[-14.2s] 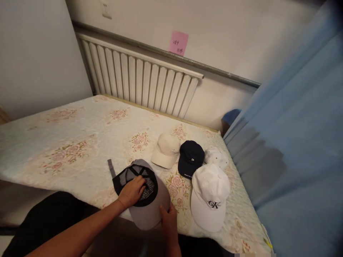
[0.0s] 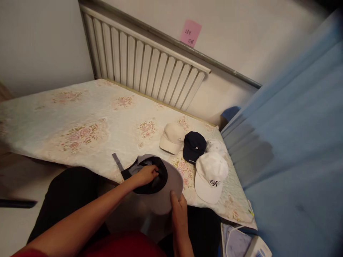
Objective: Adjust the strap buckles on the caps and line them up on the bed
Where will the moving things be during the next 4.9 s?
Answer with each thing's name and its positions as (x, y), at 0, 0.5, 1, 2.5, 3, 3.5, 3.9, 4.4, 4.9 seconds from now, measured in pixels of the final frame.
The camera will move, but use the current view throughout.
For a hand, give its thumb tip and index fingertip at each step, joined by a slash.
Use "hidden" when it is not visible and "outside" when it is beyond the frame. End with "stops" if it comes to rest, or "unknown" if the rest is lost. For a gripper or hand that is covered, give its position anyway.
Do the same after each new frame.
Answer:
gray baseball cap: (154, 181) (155, 181) (155, 181) (155, 158) (155, 159) (150, 156) stops
left hand: (157, 173)/(158, 172) (129, 171)/(125, 173) (133, 164)/(128, 165) (134, 141)/(135, 140) (131, 139)/(132, 138) (130, 138)/(132, 136) (129, 135)/(132, 137) (130, 135)/(134, 139) (140, 147)/(139, 150)

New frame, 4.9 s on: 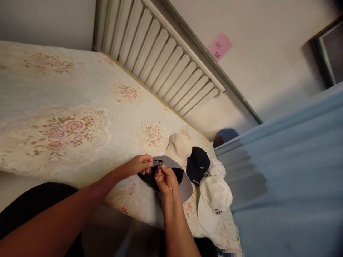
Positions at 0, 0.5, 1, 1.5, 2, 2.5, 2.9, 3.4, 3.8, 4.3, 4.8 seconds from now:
left hand: (155, 164)/(151, 167) (156, 165)/(152, 168) (156, 168)/(152, 170) (156, 168)/(153, 170) (155, 170)/(157, 166) (153, 170)/(156, 167) (152, 173)/(156, 170) stops
right hand: (160, 163)/(162, 166) (161, 164)/(163, 167) (160, 165)/(163, 168) (158, 165)/(159, 168) (157, 166)/(158, 170) (160, 171)/(161, 175) (158, 170)/(156, 174) (163, 170)/(162, 174) (163, 171)/(162, 174) (165, 172)/(163, 174) (167, 172)/(164, 173)

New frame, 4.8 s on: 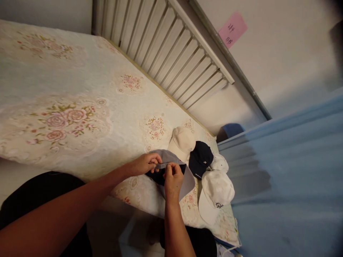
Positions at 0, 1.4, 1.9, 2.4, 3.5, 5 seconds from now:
left hand: (155, 167)/(160, 164) (157, 168)/(163, 166) (156, 169)/(164, 166) (155, 170)/(163, 167) (156, 173)/(165, 167) (161, 164)/(158, 165)
right hand: (170, 165)/(167, 166) (168, 166)/(166, 168) (167, 166)/(165, 168) (167, 166)/(164, 167) (167, 164)/(165, 166) (160, 168)/(159, 166)

